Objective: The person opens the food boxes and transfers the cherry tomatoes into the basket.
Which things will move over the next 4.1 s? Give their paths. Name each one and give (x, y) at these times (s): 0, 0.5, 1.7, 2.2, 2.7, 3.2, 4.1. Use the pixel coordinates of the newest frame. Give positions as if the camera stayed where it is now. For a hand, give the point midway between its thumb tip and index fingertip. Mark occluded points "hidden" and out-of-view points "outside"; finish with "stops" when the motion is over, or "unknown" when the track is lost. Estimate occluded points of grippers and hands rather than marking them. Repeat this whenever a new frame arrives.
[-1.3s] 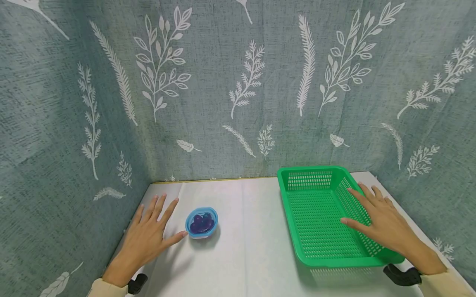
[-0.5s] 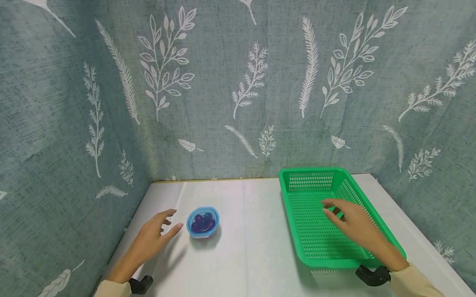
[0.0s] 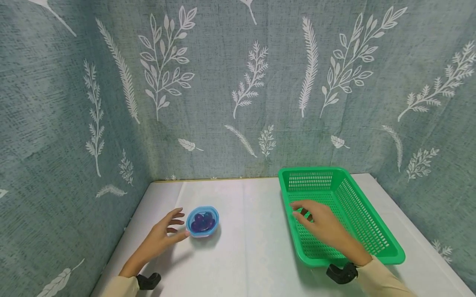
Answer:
left hand: (182, 218) (186, 222) (192, 219) stops
right hand: (284, 210) (252, 219) (213, 228) (207, 231) (203, 234) (202, 233) (204, 228)

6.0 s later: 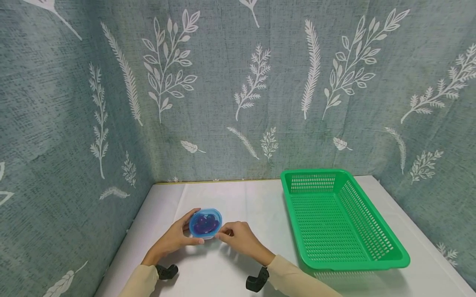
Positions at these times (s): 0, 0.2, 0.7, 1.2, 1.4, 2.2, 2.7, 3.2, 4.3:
blue plastic lid: (205, 223) (205, 223) (205, 223) (206, 223) (206, 223) (215, 214) (230, 206) (239, 203) (246, 206)
right hand: (210, 234) (209, 236) (208, 234) (207, 234) (207, 234) (218, 226) (229, 218) (237, 215) (244, 216)

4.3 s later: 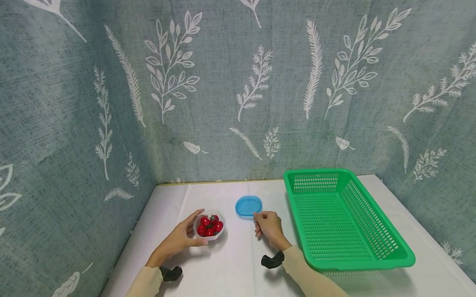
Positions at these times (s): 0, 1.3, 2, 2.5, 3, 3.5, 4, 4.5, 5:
right hand: (248, 216) (223, 216) (207, 223) (202, 229) (207, 230) (211, 231) (208, 232) (210, 231) (210, 224)

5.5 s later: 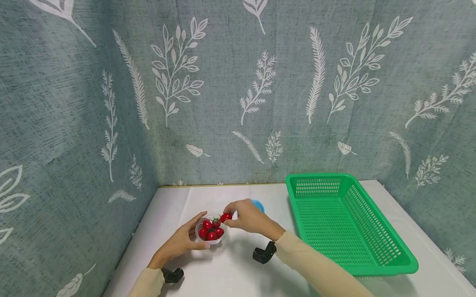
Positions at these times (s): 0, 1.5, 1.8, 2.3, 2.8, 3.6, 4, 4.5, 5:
red cherry tomato: (226, 217) (283, 200) (293, 197) (312, 196) (327, 196) (337, 203) (340, 204) (342, 222) (342, 222)
right hand: (218, 219) (273, 202) (284, 199) (303, 198) (318, 197) (329, 205) (333, 206) (330, 202) (309, 197)

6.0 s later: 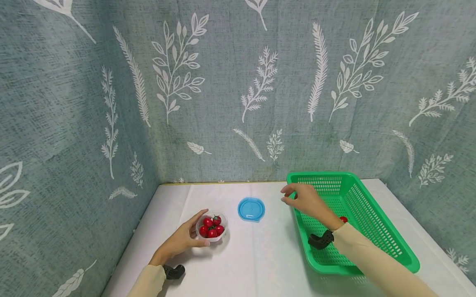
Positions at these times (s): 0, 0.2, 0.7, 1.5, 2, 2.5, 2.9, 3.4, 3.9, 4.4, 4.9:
right hand: (275, 196) (268, 198) (249, 204) (221, 218) (209, 226) (208, 233) (207, 234) stops

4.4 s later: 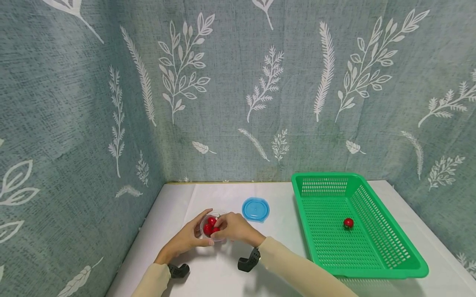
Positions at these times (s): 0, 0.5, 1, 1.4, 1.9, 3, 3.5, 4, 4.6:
red cherry tomato: (216, 230) (219, 230) (219, 231) (221, 226) (231, 219) (267, 206) (290, 204) (309, 202) (326, 203)
right hand: (208, 233) (208, 234) (212, 234) (213, 228) (223, 222) (257, 209) (281, 206) (299, 203) (317, 205)

